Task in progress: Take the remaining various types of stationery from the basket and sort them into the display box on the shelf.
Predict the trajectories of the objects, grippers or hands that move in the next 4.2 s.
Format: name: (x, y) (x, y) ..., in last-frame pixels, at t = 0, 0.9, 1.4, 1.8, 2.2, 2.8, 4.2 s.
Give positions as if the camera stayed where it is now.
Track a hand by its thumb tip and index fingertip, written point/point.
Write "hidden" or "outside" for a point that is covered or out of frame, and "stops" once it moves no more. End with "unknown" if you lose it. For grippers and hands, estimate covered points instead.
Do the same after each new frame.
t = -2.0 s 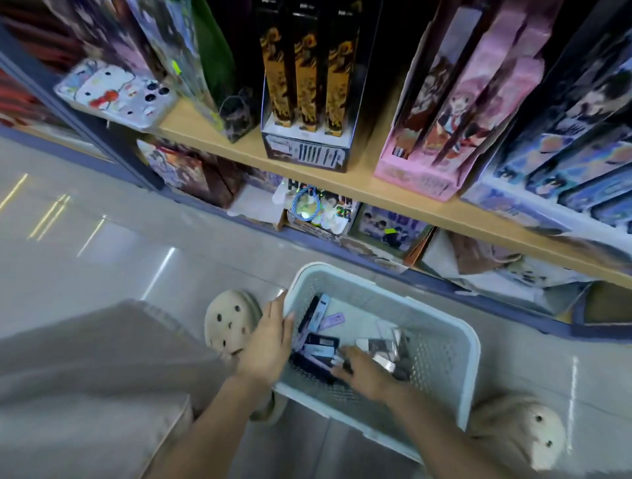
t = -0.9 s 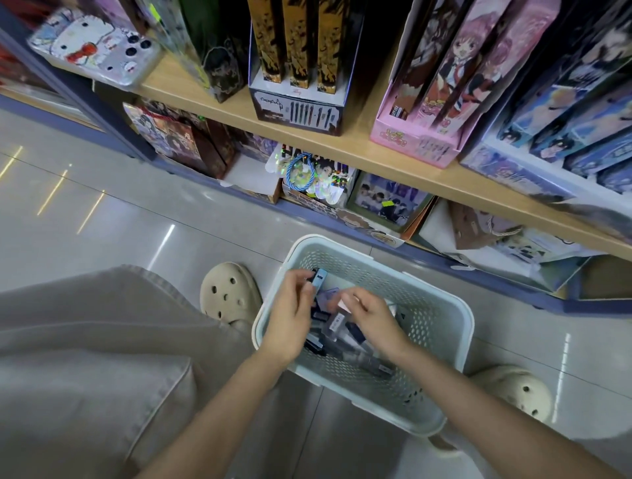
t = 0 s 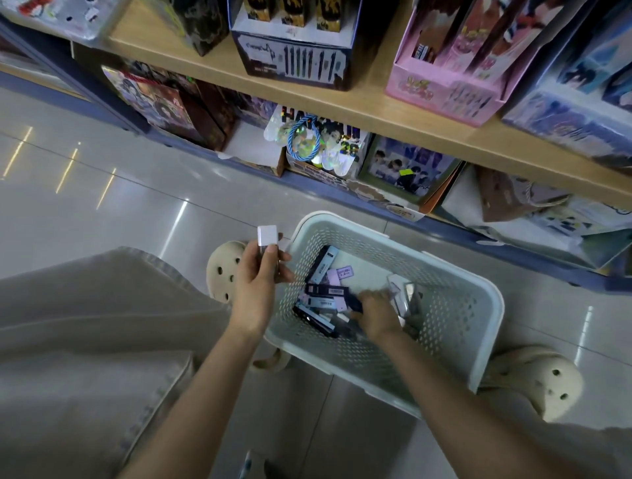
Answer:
white-capped lead refill case: (268, 244) (259, 247) (292, 276) (307, 275) (277, 273) (245, 258) (273, 276)
navy lead refill case: (329, 291) (324, 298) (351, 276) (320, 286) (291, 294) (261, 277) (288, 299)
left hand: (269, 245)/(282, 250) (261, 248)/(277, 256) (292, 276)/(303, 275) (305, 273)/(325, 276) (300, 275)/(300, 278) (266, 259)/(270, 273) (326, 290)/(319, 304)
right hand: (352, 308)/(358, 302) (322, 306)/(327, 282) (344, 284)/(351, 291) (320, 292)/(311, 276) (331, 282)/(323, 271) (323, 323)/(340, 305) (336, 308)/(336, 307)

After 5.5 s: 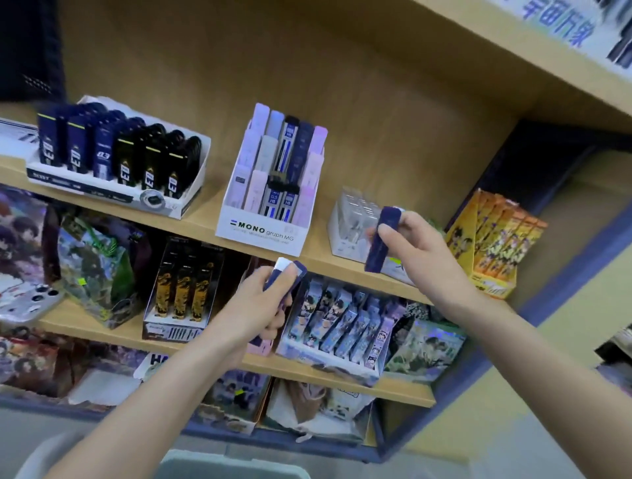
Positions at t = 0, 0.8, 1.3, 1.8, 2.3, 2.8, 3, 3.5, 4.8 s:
white-capped lead refill case: (279, 271) (228, 235) (197, 217) (213, 221) (213, 221) (216, 227) (216, 226) (208, 225) (214, 221)
navy lead refill case: (285, 285) (238, 258) (223, 231) (232, 222) (247, 215) (300, 149) (299, 157) (296, 157) (281, 162)
navy lead refill case: (382, 240) (297, 159) (293, 161) (278, 152) (278, 152) hidden hidden hidden hidden
navy lead refill case: hidden hidden (195, 237) (211, 260) (207, 245) (216, 260) (218, 265) (212, 260) (231, 247)
left hand: (295, 264)/(287, 288) (240, 242)/(244, 251) (221, 218)/(212, 232) (221, 213)/(237, 232) (232, 230)/(231, 237) (219, 240)/(220, 244) (215, 242)/(227, 251) (211, 232)/(220, 242) (226, 227)/(240, 220)
right hand: (378, 224)/(373, 225) (301, 148)/(306, 140) (300, 159)/(302, 140) (243, 184)/(238, 193) (264, 190)/(264, 173) (316, 124)/(308, 117) (307, 142)/(300, 136) (302, 142)/(297, 135) (237, 209)/(236, 209)

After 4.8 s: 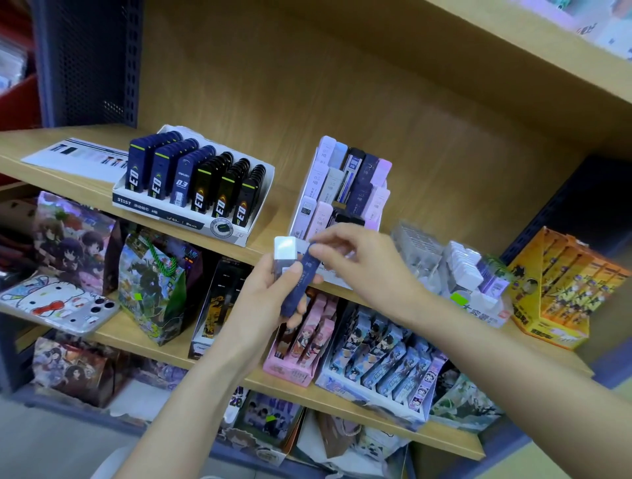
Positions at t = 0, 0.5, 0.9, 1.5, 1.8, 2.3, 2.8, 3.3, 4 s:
white-capped lead refill case: (284, 255) (280, 268) (281, 263) (289, 261) (301, 272) (425, 322) (516, 250) (475, 264) (502, 274)
navy lead refill case: (300, 282) (384, 177) (365, 192) (361, 197) stops
left hand: (297, 262)/(309, 255) (283, 263)/(288, 273) (283, 261)/(290, 266) (291, 260)/(300, 263) (289, 271)/(296, 282) (393, 325)/(395, 326) (442, 267)/(447, 242) (435, 278)/(433, 256) (396, 350)/(395, 335)
right hand: (310, 245)/(307, 244) (396, 166)/(398, 161) (367, 175)/(369, 168) (363, 186)/(366, 171) (354, 201)/(343, 199) (429, 306)/(421, 312) (519, 239)/(510, 243) (466, 257)/(472, 253) (473, 318)/(467, 313)

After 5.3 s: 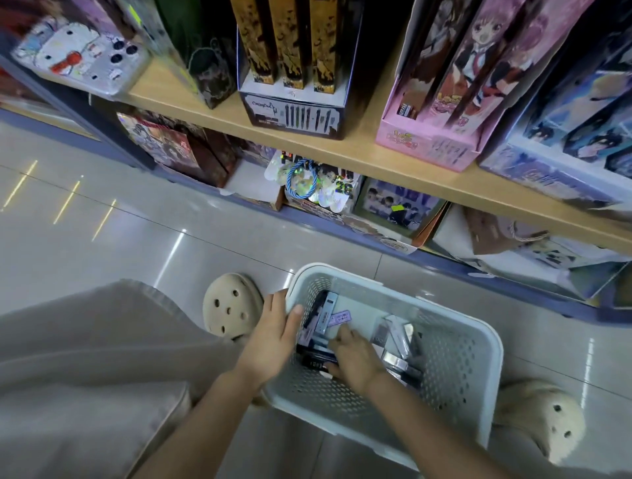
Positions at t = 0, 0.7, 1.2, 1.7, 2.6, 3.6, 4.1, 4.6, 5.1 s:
blue-and-white striped lead case with black cap: (318, 354) (351, 321) (325, 321) (292, 310) (299, 319) (414, 322) hidden hidden hidden
white-capped lead refill case: hidden (334, 321) (333, 302) (302, 293) (309, 306) hidden hidden hidden hidden
white-capped lead refill case: hidden hidden hidden (346, 368) (363, 330) outside hidden hidden hidden
light blue lead refill case: hidden hidden (345, 356) (304, 350) (304, 376) (352, 402) outside hidden hidden
dark lead refill case with barcode label: hidden hidden hidden (292, 360) (293, 386) (327, 422) (590, 232) outside hidden
left hand: (300, 303)/(302, 293) (321, 314)/(313, 311) (333, 308)/(336, 316) (300, 296)/(308, 301) (311, 302)/(318, 315) (487, 333)/(429, 279) unknown
right hand: (326, 356)/(329, 339) (348, 337)/(345, 335) (322, 359)/(317, 351) (348, 370)/(349, 346) (349, 321)/(344, 322) outside/(589, 270) unknown

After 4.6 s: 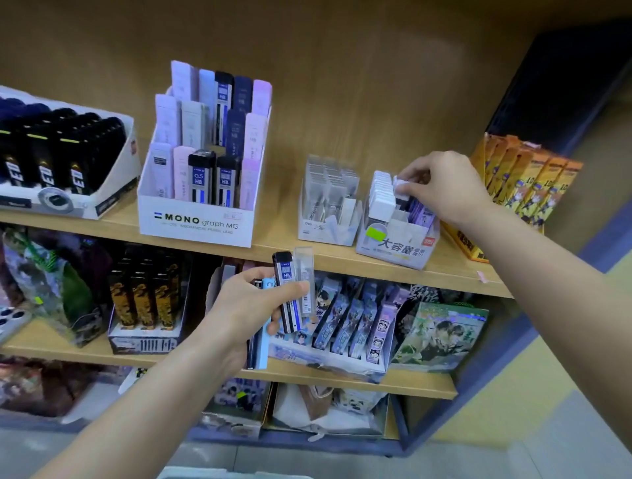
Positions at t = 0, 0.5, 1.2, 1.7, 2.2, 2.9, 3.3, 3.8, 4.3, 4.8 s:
blue-and-white striped lead case with black cap: (287, 292) (289, 290) (280, 282) (260, 283) (262, 285) (239, 295) (282, 176) (227, 177) (226, 184) (225, 183)
white-capped lead refill case: hidden hidden (288, 258) (268, 260) (270, 262) (248, 271) (192, 278) (165, 291) (178, 285) (180, 284)
clear lead refill case: (305, 281) (308, 279) (365, 204) (360, 178) (354, 192) (349, 200) hidden hidden hidden hidden
light blue lead refill case: (264, 331) (266, 330) (253, 328) (233, 326) (235, 329) (216, 350) (154, 350) (129, 359) (136, 361) (130, 372)
dark lead refill case with barcode label: (251, 348) (253, 346) (239, 346) (219, 343) (222, 346) (204, 368) (163, 370) (116, 373) (125, 375) (117, 387)
left hand: (306, 282)/(293, 277) (310, 281)/(293, 275) (300, 268)/(290, 277) (278, 270)/(272, 274) (278, 269)/(274, 280) (255, 275)/(255, 286) (193, 278)/(202, 287) (158, 290)/(174, 292) (171, 283)/(185, 274) (175, 281)/(194, 269)
right hand: (396, 184)/(397, 179) (371, 186)/(368, 187) (363, 182)/(372, 170) (361, 165)/(369, 153) (351, 167)/(350, 172) (250, 311)/(264, 317) (263, 187)/(282, 164) (223, 183)/(231, 162) (227, 167)/(231, 158) (180, 266)/(188, 271)

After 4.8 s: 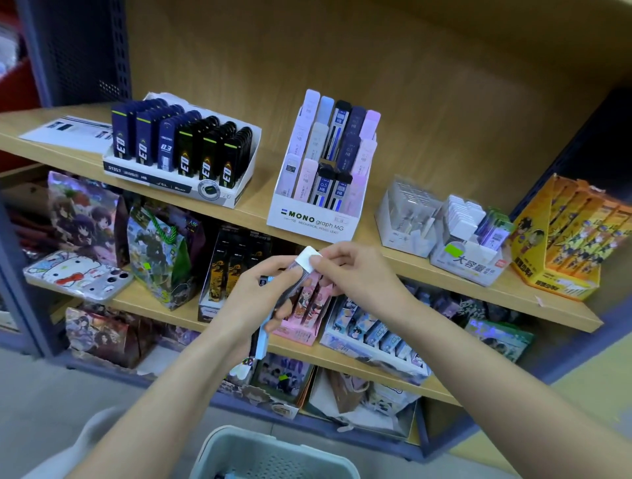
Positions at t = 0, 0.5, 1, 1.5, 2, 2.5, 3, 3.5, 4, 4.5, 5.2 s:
white-capped lead refill case: (300, 269) (444, 234) (500, 213) (490, 221) (477, 219) stops
light blue lead refill case: (263, 331) (307, 334) (337, 329) (347, 333) (347, 314) (324, 288) (357, 107) (358, 120) (331, 146) stops
dark lead refill case with barcode label: (254, 341) (298, 338) (329, 334) (337, 341) (335, 327) (295, 309) (234, 291) (224, 257) (228, 258) (229, 248) (282, 256)
left hand: (300, 266)/(312, 258) (322, 299)/(322, 297) (355, 299)/(349, 301) (353, 297)/(363, 299) (343, 279)/(353, 279) (303, 255)/(316, 253) (234, 251)/(227, 253) (214, 225)/(234, 226) (224, 236)/(239, 245) (221, 229)/(238, 235) (291, 266)/(288, 246)
right hand: (308, 255)/(310, 260) (467, 224)/(472, 219) (522, 199)/(523, 194) (483, 212)/(485, 202) (365, 295)/(365, 297) (318, 280)/(322, 271) (371, 102)/(376, 90) (374, 101)/(369, 103) (331, 139)/(334, 127) (341, 124)/(341, 109) (303, 249)/(297, 238)

